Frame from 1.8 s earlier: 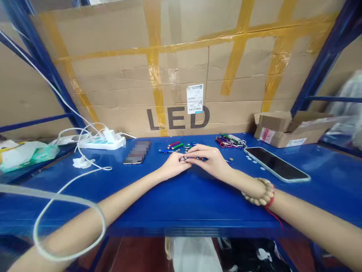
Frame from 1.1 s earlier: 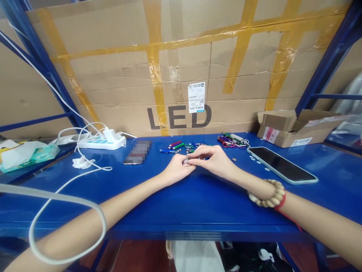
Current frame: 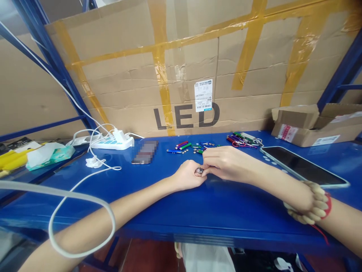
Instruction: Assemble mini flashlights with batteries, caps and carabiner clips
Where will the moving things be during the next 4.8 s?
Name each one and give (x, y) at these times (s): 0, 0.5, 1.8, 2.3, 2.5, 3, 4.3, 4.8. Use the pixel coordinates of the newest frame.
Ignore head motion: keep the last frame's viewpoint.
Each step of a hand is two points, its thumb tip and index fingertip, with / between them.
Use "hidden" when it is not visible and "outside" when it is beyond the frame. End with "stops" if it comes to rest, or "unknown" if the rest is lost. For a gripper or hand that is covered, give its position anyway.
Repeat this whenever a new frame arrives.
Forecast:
blue mini flashlight body: (199, 172) (198, 166) hidden (194, 161) (194, 164) (194, 164) (198, 172) (197, 171)
left hand: (201, 177)/(194, 176) (207, 171)/(195, 172) (198, 151)/(189, 159) (200, 165)/(193, 167) (196, 167)/(193, 171) (199, 168)/(192, 170) (200, 173)/(202, 181) (198, 174)/(203, 180)
right hand: (204, 164)/(210, 173) (200, 168)/(209, 174) (204, 159)/(205, 157) (201, 156)/(195, 153) (198, 165)/(195, 164) (197, 167)/(198, 166) (197, 174)/(206, 184) (193, 170)/(207, 184)

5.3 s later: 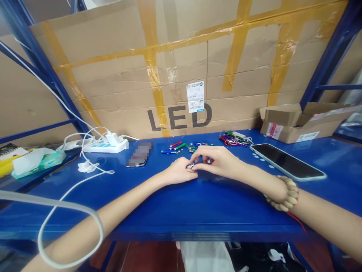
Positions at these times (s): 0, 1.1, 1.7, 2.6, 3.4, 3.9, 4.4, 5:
left hand: (194, 174)/(186, 172) (194, 174)/(196, 180) (197, 152)/(197, 159) (194, 157)/(196, 166) (195, 157)/(197, 165) (193, 153)/(193, 161) (181, 150)/(180, 153) (187, 154)/(184, 156)
right hand: (192, 169)/(193, 165) (191, 167)/(202, 180) (192, 149)/(201, 166) (192, 169)/(200, 167) (196, 172)/(206, 173) (187, 164)/(196, 172) (201, 144)/(204, 152) (202, 161)/(203, 157)

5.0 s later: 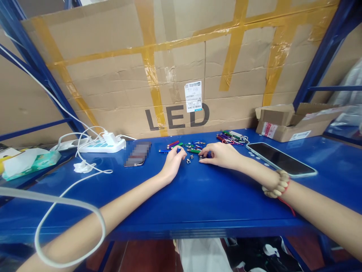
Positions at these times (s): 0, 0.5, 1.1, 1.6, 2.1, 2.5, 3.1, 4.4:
blue mini flashlight body: hidden hidden (188, 160) (183, 160) (186, 163) (190, 169) hidden (186, 163)
left hand: (185, 153)/(183, 155) (185, 154)/(184, 155) (191, 166)/(187, 166) (190, 162)/(184, 168) (191, 165)/(186, 172) (193, 170)/(190, 178) (190, 172)/(193, 178) (190, 165)/(187, 171)
right hand: (200, 160)/(201, 156) (203, 157)/(199, 155) (195, 155)/(193, 158) (189, 160)/(188, 161) (188, 161)/(190, 165) (191, 168)/(196, 172) (190, 168)/(197, 180) (189, 163)/(191, 165)

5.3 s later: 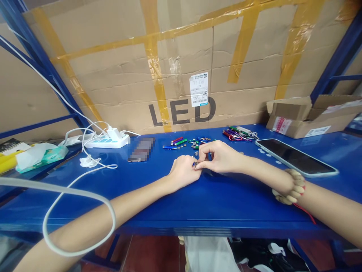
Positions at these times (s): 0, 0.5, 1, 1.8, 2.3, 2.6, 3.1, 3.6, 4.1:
blue mini flashlight body: (195, 165) (193, 161) (191, 157) (188, 146) (195, 153) (200, 157) (197, 148) (196, 143) (199, 148)
left hand: (198, 167)/(195, 176) (197, 164)/(197, 173) (195, 159)/(191, 165) (195, 152)/(190, 143) (202, 159)/(198, 148) (208, 164)/(205, 150) (203, 155)/(202, 141) (198, 141)/(200, 143) (202, 147)/(206, 143)
right hand: (193, 167)/(204, 166) (193, 162)/(203, 163) (193, 151)/(199, 155) (204, 147)/(203, 147) (201, 156)/(201, 155) (200, 160)/(201, 157) (199, 153)/(201, 152) (200, 144)/(200, 144) (210, 157)/(209, 158)

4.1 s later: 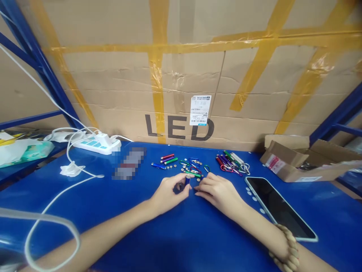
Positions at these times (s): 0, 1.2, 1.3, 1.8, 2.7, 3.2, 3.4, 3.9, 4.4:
blue mini flashlight body: (186, 182) (193, 205) (194, 205) (194, 202) (197, 214) (196, 207) (196, 207) (190, 199) (188, 207)
silver end cap with ring: hidden (197, 188) (196, 193) (197, 198) (202, 212) (201, 207) (202, 208) (197, 196) (196, 205)
left hand: (189, 183)/(194, 177) (198, 206)/(192, 207) (199, 207)/(194, 205) (196, 203)/(191, 207) (202, 218)/(195, 218) (201, 209)/(197, 206) (200, 210)/(200, 207) (194, 198)/(193, 201) (190, 206)/(186, 209)
right hand: (196, 191)/(196, 190) (200, 189)/(198, 189) (200, 190)/(196, 188) (199, 195)/(196, 197) (206, 209)/(208, 221) (200, 205)/(209, 219) (201, 206)/(209, 219) (213, 186)/(214, 183) (219, 189)/(217, 186)

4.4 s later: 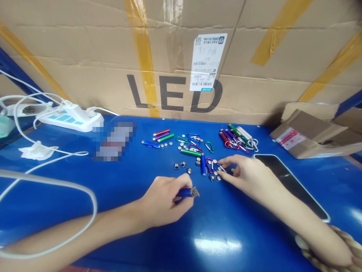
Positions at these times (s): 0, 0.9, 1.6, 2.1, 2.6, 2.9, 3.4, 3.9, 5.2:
blue mini flashlight body: (185, 193) (174, 175) (183, 185) (186, 195) (181, 183) (181, 179) (187, 189) (187, 190) (184, 187)
silver end cap with ring: (195, 192) (181, 167) (191, 181) (195, 192) (188, 176) (187, 173) (194, 186) (195, 187) (194, 183)
blue carabiner clip: (222, 169) (215, 168) (205, 175) (199, 189) (196, 192) (198, 185) (200, 199) (204, 196) (201, 184)
left hand: (188, 192)/(183, 196) (189, 169)/(178, 184) (193, 185)/(188, 197) (197, 196)/(199, 205) (193, 182)/(186, 196) (192, 177)/(183, 190) (196, 190)/(188, 200) (194, 193)/(187, 201) (191, 188)/(179, 196)
right hand: (221, 169)/(219, 165) (208, 172)/(209, 160) (201, 186)/(192, 180) (202, 187)/(196, 200) (202, 195)/(192, 187) (203, 188)/(196, 173) (199, 197)/(204, 202) (199, 195)/(204, 209) (205, 190)/(199, 187)

